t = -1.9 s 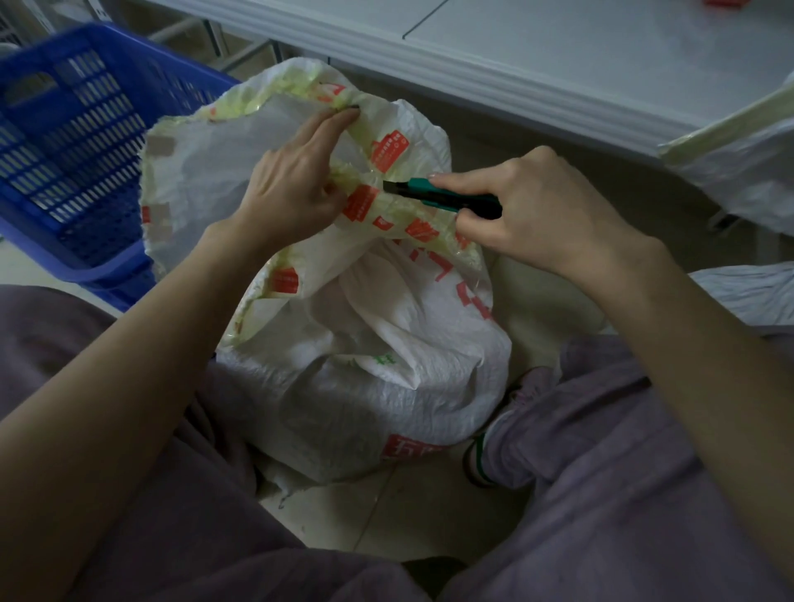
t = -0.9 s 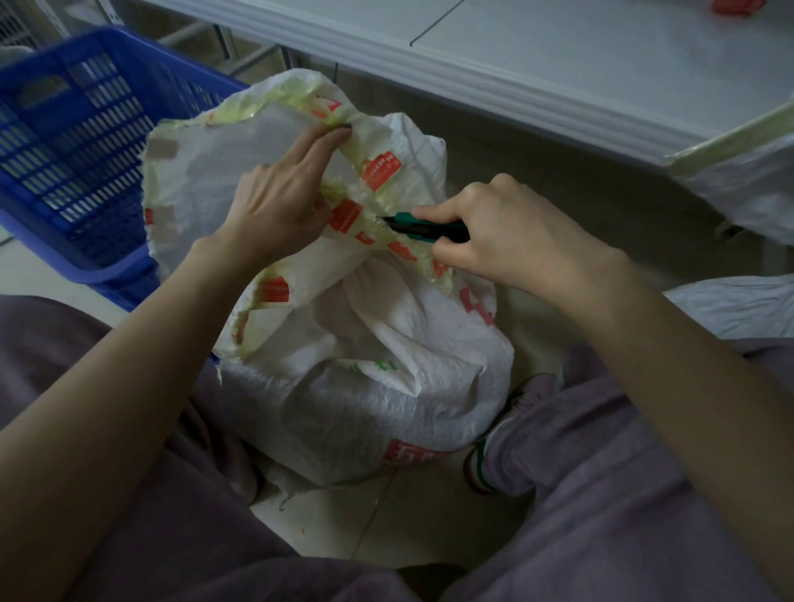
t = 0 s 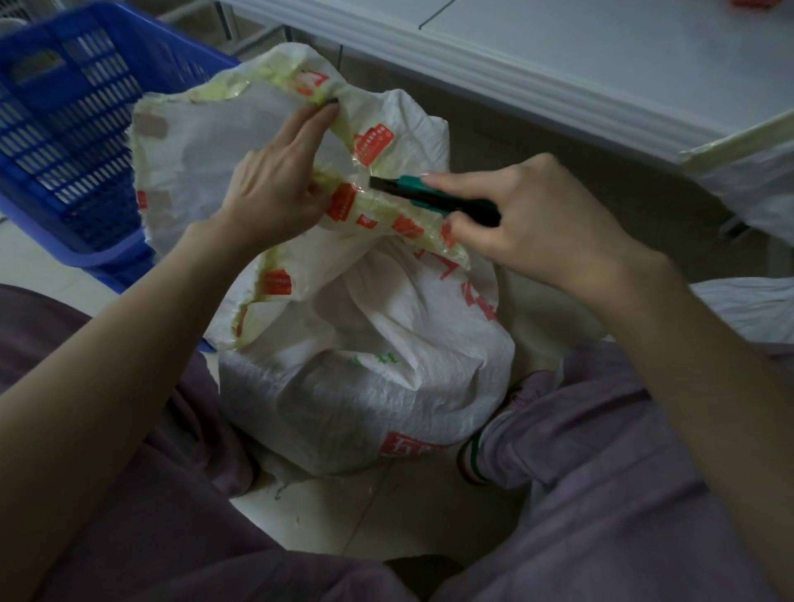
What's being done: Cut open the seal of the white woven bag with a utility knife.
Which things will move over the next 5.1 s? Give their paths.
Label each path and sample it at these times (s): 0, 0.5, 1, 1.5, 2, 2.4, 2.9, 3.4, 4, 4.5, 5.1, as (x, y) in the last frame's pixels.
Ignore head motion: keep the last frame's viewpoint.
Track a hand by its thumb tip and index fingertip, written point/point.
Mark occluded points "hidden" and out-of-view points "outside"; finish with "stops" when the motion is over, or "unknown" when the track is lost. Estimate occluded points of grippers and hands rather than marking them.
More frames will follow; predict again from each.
green and black utility knife: (439, 199) (433, 198) (451, 229) (481, 227) (557, 189) (538, 171) (529, 172) (549, 155) (483, 205) (454, 201) (494, 225)
left hand: (331, 187)/(333, 104) (338, 189)/(344, 104) (335, 178)/(339, 102) (345, 191)/(345, 114) (326, 178)/(308, 105) (348, 173)/(340, 137) (391, 182)/(368, 118) (379, 187)/(395, 137) (387, 210)/(405, 153) (391, 218)/(416, 158) (391, 217)/(407, 160)
right hand: (451, 208)/(416, 167) (442, 203)/(411, 163) (456, 234)/(425, 201) (493, 241)/(457, 206) (541, 203)/(541, 149) (487, 180)/(517, 165) (489, 185)/(507, 166) (518, 174)/(536, 141) (483, 216)/(467, 176) (455, 206)/(440, 168) (498, 226)/(475, 207)

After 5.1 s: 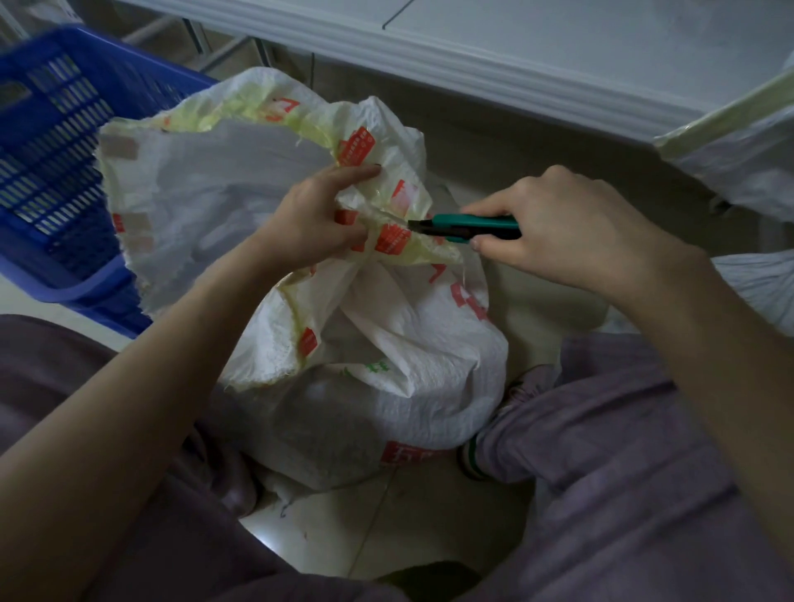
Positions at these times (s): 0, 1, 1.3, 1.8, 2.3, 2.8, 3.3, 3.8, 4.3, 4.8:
white woven bag with red and green print: (329, 288) (321, 289) (316, 289) (316, 288) (315, 291) (315, 297) (312, 296) (319, 295) (313, 299) (299, 298)
green and black utility knife: (469, 227) (447, 232) (469, 208) (431, 245) (452, 252) (461, 223) (430, 253) (507, 209) (455, 171) (399, 150)
left hand: (365, 226)/(377, 166) (330, 220)/(339, 149) (318, 221)/(325, 152) (317, 225)/(327, 150) (301, 239)/(314, 170) (284, 237)/(287, 165) (300, 238)/(303, 161) (258, 222)/(247, 157) (287, 214)/(272, 152) (290, 180)/(271, 117)
right hand: (473, 228)/(449, 210) (451, 245)/(436, 205) (468, 220)/(456, 178) (440, 253)/(422, 220) (455, 263)/(439, 229) (464, 237)/(453, 200) (439, 257)/(417, 222) (511, 225)/(507, 201) (453, 185)/(451, 181) (395, 155)/(385, 155)

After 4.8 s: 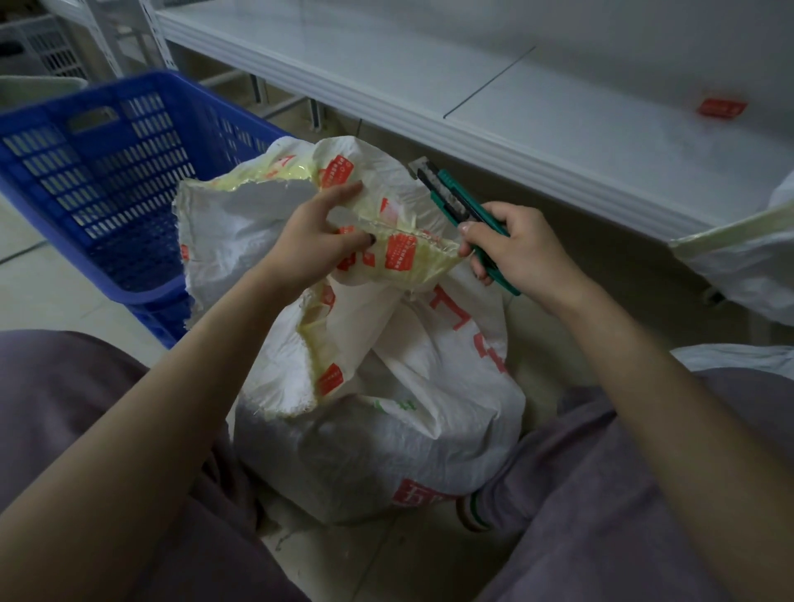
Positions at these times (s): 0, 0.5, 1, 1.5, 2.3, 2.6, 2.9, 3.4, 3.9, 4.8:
white woven bag with red and green print: (360, 329) (362, 326) (366, 332) (354, 329) (348, 332) (348, 341) (339, 320) (326, 306) (301, 288) (334, 288)
green and black utility knife: (466, 221) (476, 197) (484, 231) (472, 169) (471, 200) (448, 197) (466, 177) (380, 73) (298, 61) (398, 211)
left hand: (372, 231)/(362, 180) (384, 233)/(363, 168) (357, 201)/(352, 185) (354, 205)/(324, 150) (231, 337)/(210, 356) (248, 319)/(247, 325) (214, 203)/(227, 208) (195, 247)/(207, 252) (177, 212)/(189, 211) (317, 289)/(313, 288)
right hand: (463, 224)/(454, 222) (468, 214)/(460, 183) (441, 275)/(456, 243) (421, 191)/(445, 194) (434, 209)/(451, 201) (428, 226)/(436, 213) (441, 192)/(445, 190) (353, 97)/(357, 93) (259, 80)/(273, 74) (370, 247)/(393, 224)

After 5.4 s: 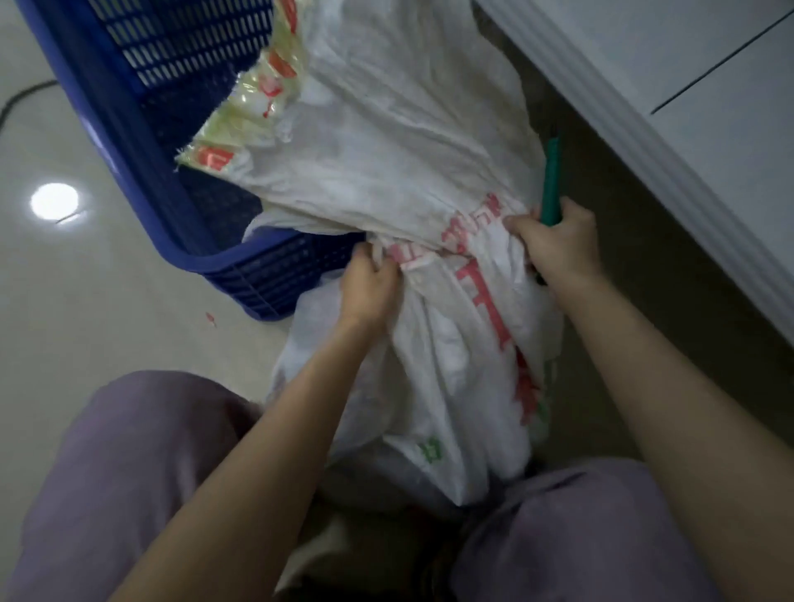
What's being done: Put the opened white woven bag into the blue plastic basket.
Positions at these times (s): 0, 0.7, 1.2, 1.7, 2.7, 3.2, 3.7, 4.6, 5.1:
white woven bag with red and green print: (416, 254) (342, 177) (374, 205) (376, 233) (375, 161) (369, 164) (352, 108) (356, 179) (329, 178)
green and black utility knife: (550, 205) (564, 24) (502, 234) (428, 269) (516, 94) (459, 240) (518, 25) (500, 272) (479, 184)
left hand: (391, 245)/(384, 246) (101, 280)/(129, 314) (329, 375)/(322, 398) (365, 367)/(362, 373) (363, 246)/(373, 287) (316, 144)/(334, 181) (416, 281)/(304, 253) (270, 211)/(305, 222) (197, 145)/(242, 215)
right hand: (508, 218)/(527, 219) (512, 71)/(526, 65) (477, 275)/(491, 274) (406, 311)/(427, 290) (438, 156)/(463, 152) (424, 271)/(433, 256) (408, 108)/(477, 49) (438, 333)/(472, 317) (370, 257)/(431, 230)

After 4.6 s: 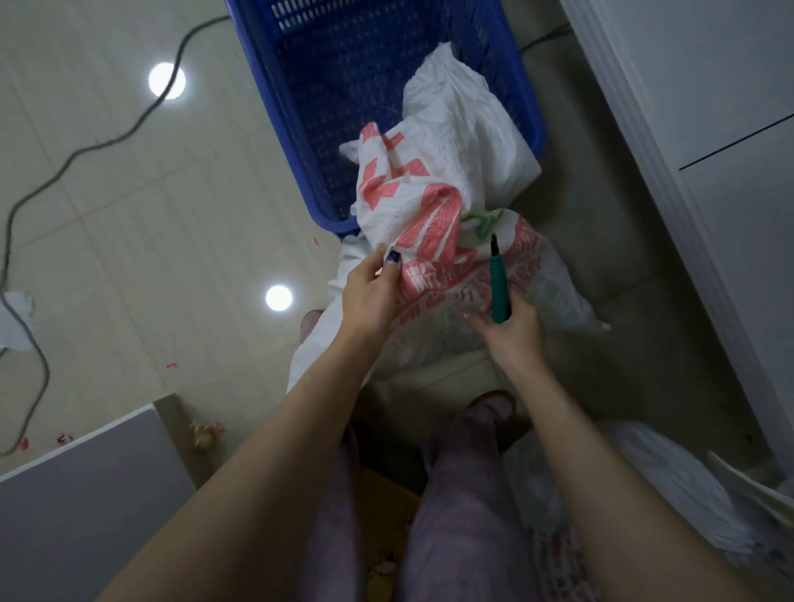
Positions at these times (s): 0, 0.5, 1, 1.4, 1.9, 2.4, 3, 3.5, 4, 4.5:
white woven bag with red and green print: (434, 230) (421, 242) (394, 239) (389, 242) (397, 231) (388, 194) (404, 179) (423, 175) (427, 151) (401, 89)
green and black utility knife: (499, 288) (487, 260) (482, 217) (477, 147) (458, 190) (471, 81) (539, 14) (525, 64) outside (522, 51)
left hand: (393, 250)/(405, 247) (370, 223)/(380, 247) (402, 256)/(390, 244) (356, 232)/(365, 217) (316, 146)/(322, 143) (326, 63)/(325, 76) (335, 187)/(283, 130) (321, 164)/(266, 176) (283, 58)/(265, 104) outside
right hand: (460, 311)/(477, 308) (432, 279)/(460, 279) (419, 224)/(459, 223) (409, 162)/(440, 162) (417, 241)/(458, 225) (445, 113)/(453, 101) (497, 63)/(504, 62) (522, 85)/(536, 73) outside (487, 94)/(548, 55)

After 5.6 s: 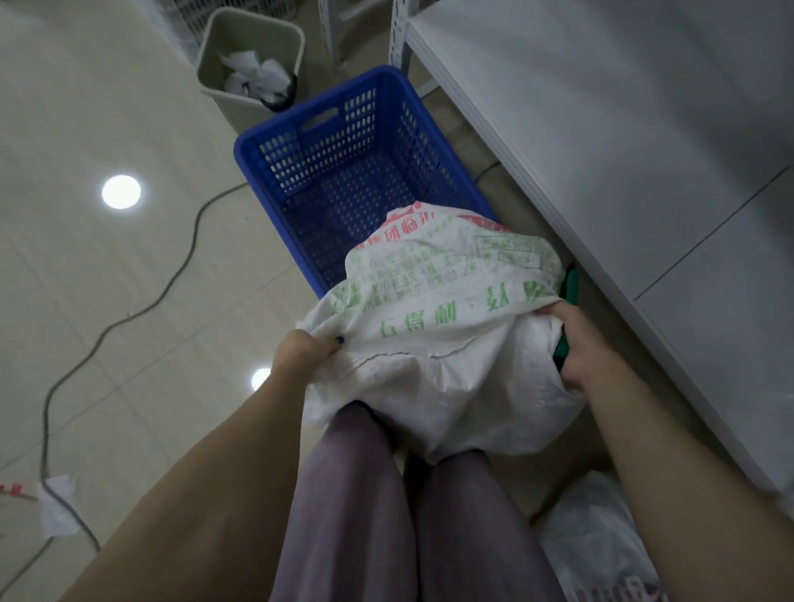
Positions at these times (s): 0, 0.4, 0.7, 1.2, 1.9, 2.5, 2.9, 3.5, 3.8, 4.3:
white woven bag with red and green print: (440, 329) (453, 335) (488, 364) (560, 349) (461, 343) (535, 322) (530, 293) (440, 305) (410, 333) (373, 303)
green and black utility knife: (567, 313) (589, 312) (686, 332) outside (737, 321) outside outside (675, 343) (590, 384) (496, 340)
left hand: (340, 338)/(321, 352) (346, 318)/(339, 323) (355, 322)/(355, 318) (352, 291)/(363, 266) (269, 272)/(286, 245) (314, 242)/(336, 224) (273, 155)/(305, 138) (309, 280)/(227, 232) (332, 318)/(304, 219) (345, 295)/(340, 222)
right hand: (526, 301)/(529, 309) (543, 300)/(526, 304) (628, 311)/(627, 325) outside/(776, 268) (659, 296)/(631, 280) (782, 261)/(747, 255) (791, 249)/(760, 223) (620, 308)/(607, 319) (545, 370)/(560, 364) (451, 328)/(479, 315)

